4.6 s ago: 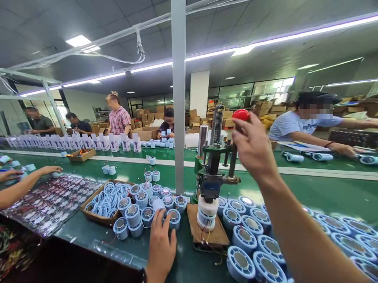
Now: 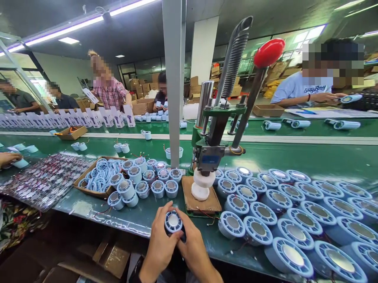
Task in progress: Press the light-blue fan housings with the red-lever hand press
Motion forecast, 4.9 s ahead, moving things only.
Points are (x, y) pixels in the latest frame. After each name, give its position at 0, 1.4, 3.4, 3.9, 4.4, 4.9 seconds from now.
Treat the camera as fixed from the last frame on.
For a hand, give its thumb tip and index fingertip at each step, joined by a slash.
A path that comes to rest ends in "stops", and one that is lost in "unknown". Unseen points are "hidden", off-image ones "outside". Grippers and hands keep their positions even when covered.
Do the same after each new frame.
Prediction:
light-blue fan housing: (174, 226) (202, 193) hidden hidden hidden hidden
light-blue slotted ring cap: hidden hidden (172, 220) (167, 221) (163, 222) (123, 233)
left hand: (176, 233)/(173, 203) (206, 198)/(197, 172) (170, 215)/(179, 213) unknown

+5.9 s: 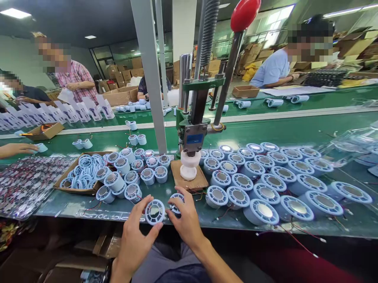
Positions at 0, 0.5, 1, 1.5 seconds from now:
light-blue slotted ring cap: (155, 211) (172, 202) (172, 201) (178, 162)
light-blue fan housing: (177, 204) (173, 207) (172, 207) (177, 167)
left hand: (156, 219)/(149, 197) (170, 211)/(172, 188) (175, 208)/(169, 191) (185, 170)/(180, 157)
right hand: (170, 208)/(168, 201) (175, 212)/(177, 187) (191, 194)/(179, 170) outside/(221, 36)

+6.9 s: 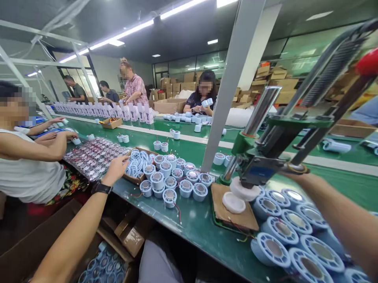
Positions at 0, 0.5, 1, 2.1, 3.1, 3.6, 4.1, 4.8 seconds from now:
light-blue slotted ring cap: hidden hidden (185, 202) (199, 217) (215, 225) (215, 225) (213, 224) hidden
light-blue fan housing: hidden hidden hidden (230, 241) (216, 231) (216, 230) (214, 229) (239, 198)
left hand: (127, 160)/(129, 158) (124, 163)/(128, 161) (176, 205)/(187, 207) (198, 226)/(201, 202) (213, 235)/(216, 204) (211, 234)/(214, 208) (211, 235)/(211, 213) (244, 204)/(247, 187)

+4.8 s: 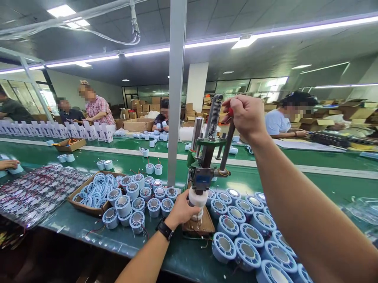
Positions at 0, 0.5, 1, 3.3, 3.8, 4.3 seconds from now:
red-knobbed press lever: (229, 138) (259, 215) (229, 137) (235, 132) stops
light-blue slotted ring cap: hidden hidden hidden (168, 236) (166, 230) (177, 239)
light-blue fan housing: hidden hidden hidden (251, 215) (190, 247) (177, 246)
left hand: (200, 212)/(201, 195) (201, 218)/(194, 192) (172, 231)/(174, 206) (168, 242)/(172, 226) (167, 237)/(167, 217) (176, 250)/(177, 224)
right hand: (236, 99)/(222, 111) outside/(287, 265) (226, 134)/(236, 117) (238, 198)/(235, 198) (193, 261)/(184, 237) (178, 251)/(183, 228)

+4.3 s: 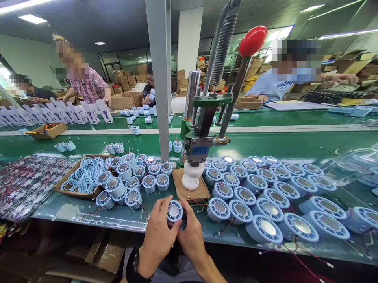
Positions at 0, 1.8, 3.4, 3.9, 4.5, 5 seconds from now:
red-knobbed press lever: (237, 85) (232, 95) (237, 88) stops
light-blue fan housing: (174, 215) (190, 182) hidden hidden hidden hidden
light-blue fan housing: hidden hidden hidden hidden (237, 173) (190, 214)
left hand: (174, 219)/(173, 196) (194, 191)/(183, 166) (170, 221)/(172, 214) (168, 212)/(167, 204) (170, 220)/(171, 200) (165, 212)/(165, 195)
right hand: (175, 219)/(179, 199) (258, 55)/(263, 19) unknown

